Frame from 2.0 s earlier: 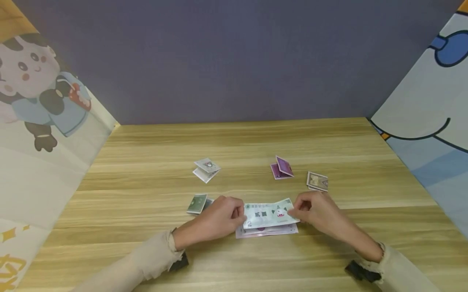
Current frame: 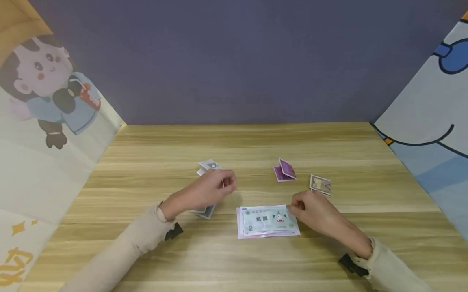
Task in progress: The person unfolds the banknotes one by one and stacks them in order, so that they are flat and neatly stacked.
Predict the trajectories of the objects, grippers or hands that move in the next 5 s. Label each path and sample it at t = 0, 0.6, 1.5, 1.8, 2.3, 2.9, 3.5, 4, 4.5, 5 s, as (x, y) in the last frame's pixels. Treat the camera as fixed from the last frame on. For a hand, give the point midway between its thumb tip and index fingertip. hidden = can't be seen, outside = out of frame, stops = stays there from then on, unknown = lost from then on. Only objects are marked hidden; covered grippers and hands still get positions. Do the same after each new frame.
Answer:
white banknote marked 1: (208, 165) (213, 171) (215, 171) (224, 166) (253, 173) (264, 175) (264, 188) (264, 196) (266, 198) (269, 201)
left hand: (236, 191) (214, 164) (212, 164) (218, 162) (244, 174) (254, 176) (262, 184) (255, 186) (247, 188) (242, 193)
right hand: (295, 213) (284, 204) (275, 195) (273, 194) (268, 179) (273, 183) (268, 191) (277, 191) (290, 198) (298, 206)

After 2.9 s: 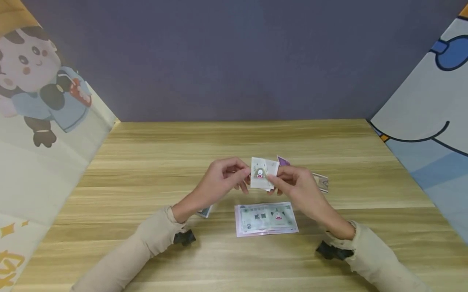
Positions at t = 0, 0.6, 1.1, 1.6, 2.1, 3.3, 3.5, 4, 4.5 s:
white banknote marked 1: (263, 174) (263, 187) (263, 195) (266, 197) (269, 200) (269, 217) stops
left hand: (252, 175) (261, 183) (254, 185) (245, 187) (240, 192) (247, 214) (247, 214) (244, 216) (243, 217)
right hand: (272, 181) (267, 190) (276, 189) (289, 197) (297, 205) (293, 218) (294, 219) (295, 220) (297, 207)

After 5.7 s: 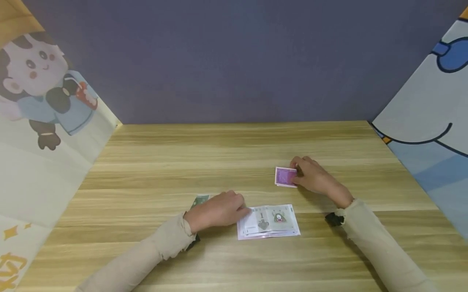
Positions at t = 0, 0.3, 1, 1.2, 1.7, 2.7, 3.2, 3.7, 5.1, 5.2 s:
magenta purple banknote: (287, 177) (282, 176) (266, 182) (264, 184) (268, 183) (264, 201) (268, 203) (272, 206) (271, 214) (272, 215)
left hand: (247, 217) (247, 212) (253, 183) (253, 184) (253, 184) (252, 198) (245, 200) (243, 209) (246, 214) (245, 215)
right hand: (294, 175) (292, 172) (276, 178) (274, 180) (274, 173) (269, 199) (286, 199) (295, 205) (291, 216) (291, 216)

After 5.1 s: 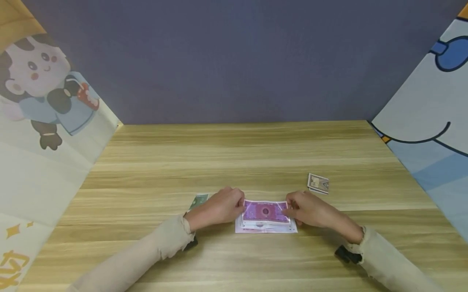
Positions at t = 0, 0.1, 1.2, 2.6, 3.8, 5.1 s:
dark green banknote: (199, 200) (199, 200) (200, 206) (234, 200) (252, 206) (264, 208)
left hand: (245, 213) (244, 213) (202, 198) (231, 192) (241, 199) (246, 205)
right hand: (289, 215) (289, 215) (262, 204) (244, 202) (268, 206) (288, 214)

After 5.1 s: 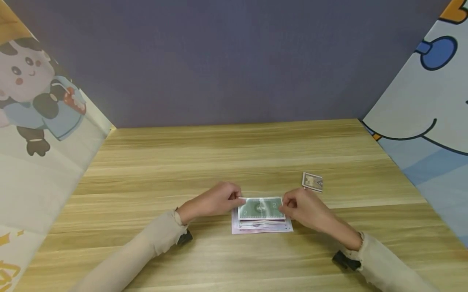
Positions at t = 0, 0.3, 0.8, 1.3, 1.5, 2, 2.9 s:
tan brown banknote: (313, 182) (313, 182) (313, 182) (310, 182) (308, 182) (275, 200) (250, 207)
left hand: (243, 206) (243, 210) (242, 213) (240, 211) (240, 211) (265, 203) (244, 207)
right hand: (285, 213) (285, 215) (297, 198) (316, 181) (314, 183) (278, 201) (254, 202)

